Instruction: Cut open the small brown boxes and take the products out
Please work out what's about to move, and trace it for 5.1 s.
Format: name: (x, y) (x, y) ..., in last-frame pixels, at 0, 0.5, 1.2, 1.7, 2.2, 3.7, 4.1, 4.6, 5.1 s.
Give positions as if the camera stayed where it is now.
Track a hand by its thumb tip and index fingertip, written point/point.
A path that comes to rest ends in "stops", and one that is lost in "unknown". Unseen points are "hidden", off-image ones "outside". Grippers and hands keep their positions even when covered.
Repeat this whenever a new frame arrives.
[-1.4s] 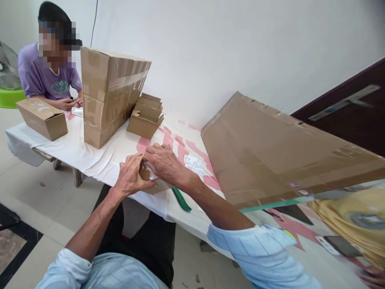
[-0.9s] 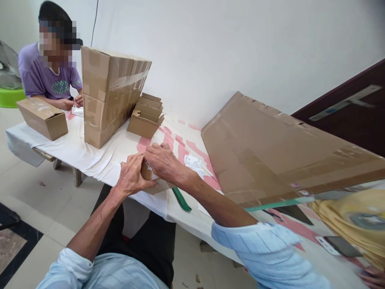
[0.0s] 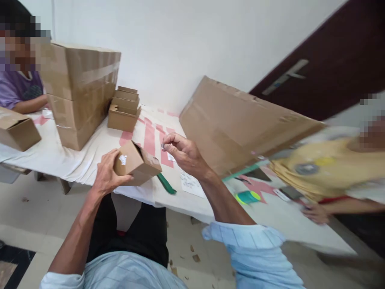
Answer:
small brown cardboard box: (137, 163) (136, 160) (135, 159) (134, 161) (142, 163) (131, 168) (123, 172) (104, 166) (122, 175)
green utility knife: (166, 184) (166, 184) (166, 184) (166, 184) (166, 184) (166, 184) (166, 184) (166, 184) (162, 175)
left hand: (131, 178)/(122, 152) (126, 169)/(116, 147) (125, 166)/(116, 144) (125, 168)/(116, 146) (131, 178)/(117, 149) (119, 183)/(113, 158) (107, 182)/(98, 159) (78, 172)/(76, 155) (101, 184)/(98, 161)
right hand: (163, 145)/(164, 148) (203, 177)/(203, 179) (201, 181)/(200, 181) (201, 183)/(200, 183) (203, 190)/(200, 190) (157, 167)/(154, 166) (152, 169)/(149, 167) (150, 173)/(146, 170) (159, 179)/(159, 176)

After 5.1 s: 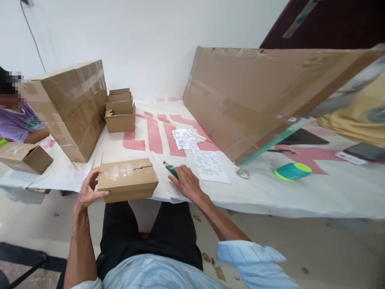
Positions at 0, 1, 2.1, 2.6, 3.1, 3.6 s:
small brown cardboard box: (127, 180) (126, 176) (126, 170) stops
left hand: (108, 193)/(101, 171) (110, 183)/(104, 168) (112, 176)/(101, 163) stops
right hand: (170, 175)/(170, 172) (178, 171)/(180, 163) (170, 170)/(167, 172) (170, 174)/(166, 174) (170, 173)/(168, 174) (172, 169)/(171, 171)

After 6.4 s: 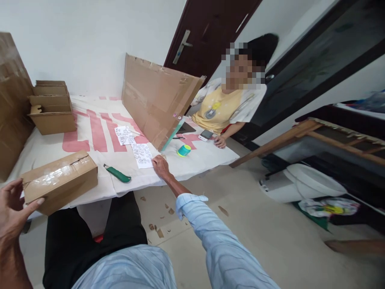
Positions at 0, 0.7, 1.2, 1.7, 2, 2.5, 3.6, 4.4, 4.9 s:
small brown cardboard box: (60, 181) (59, 193) (55, 198) (65, 197) (67, 197) (67, 198) (65, 191) (67, 187) (71, 188)
green utility knife: (118, 173) (118, 173) (119, 180) (117, 162) (76, 174) (60, 179) (114, 151) hidden hidden
left hand: (44, 200)/(23, 182) (49, 206)/(36, 189) (49, 206)/(40, 191) (56, 205)/(49, 188) (58, 205)/(49, 187) (60, 206)/(51, 187) (56, 203)/(42, 177) (55, 202)/(36, 174) (50, 215)/(38, 178)
right hand: (153, 162)/(150, 163) (123, 176)/(125, 175) (123, 183)/(123, 181) (121, 166)/(121, 166) (77, 174)/(83, 175) (61, 177)/(70, 179) (116, 152)/(115, 154) (86, 181)/(83, 173) (100, 198)/(96, 194)

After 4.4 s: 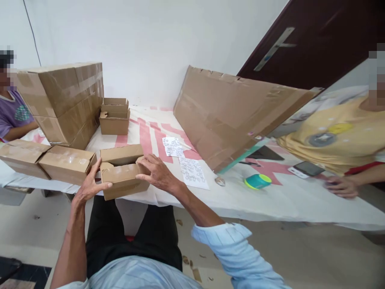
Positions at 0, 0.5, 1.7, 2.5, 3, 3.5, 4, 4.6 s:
green can with lid: hidden (126, 174) (120, 178) (128, 171) (124, 174) (128, 168) (132, 149) (122, 145)
left hand: (111, 182)/(100, 157) (108, 190)/(101, 160) (118, 194)/(104, 164) (115, 195)/(102, 165) (116, 194)/(104, 165) (116, 191)/(105, 163) (105, 181)/(97, 159) (117, 158)/(106, 125)
right hand: (137, 174)/(135, 166) (145, 192)/(142, 188) (125, 179)/(119, 177) (129, 170)/(119, 158) (131, 177)/(124, 174) (131, 175)/(122, 164) (134, 152)/(126, 136) unknown

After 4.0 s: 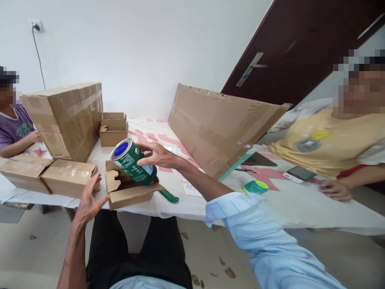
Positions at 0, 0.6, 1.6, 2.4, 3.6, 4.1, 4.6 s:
small brown cardboard box: (132, 189) (132, 189) (132, 189) (132, 189) (132, 182) (174, 178) (167, 171)
green can with lid: (134, 161) (125, 158) (117, 149) (141, 135) (108, 135) (116, 145) (121, 139)
left hand: (108, 194)/(100, 172) (120, 170)/(110, 139) (119, 149)/(117, 157) unknown

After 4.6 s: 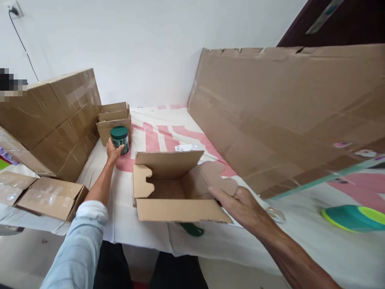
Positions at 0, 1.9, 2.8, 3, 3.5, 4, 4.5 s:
small brown cardboard box: (179, 188) (116, 136) (113, 137) (113, 134) (113, 138) (114, 138) (115, 133)
green utility knife: (192, 229) (175, 205) (174, 206) (174, 207) (179, 212) stops
green can with lid: (120, 140) hidden (126, 118) stops
left hand: (124, 146)/(115, 137) (129, 144)/(126, 152) (125, 149)/(123, 155) (124, 149)/(122, 155) (124, 151)/(123, 158) (125, 153)/(124, 160) (126, 147)/(124, 153)
right hand: (208, 187)/(218, 199) (177, 212)/(173, 202) (178, 211)/(173, 203) (178, 212)/(174, 204) (142, 137)/(139, 141) (128, 118)/(125, 124) (143, 153)/(141, 149)

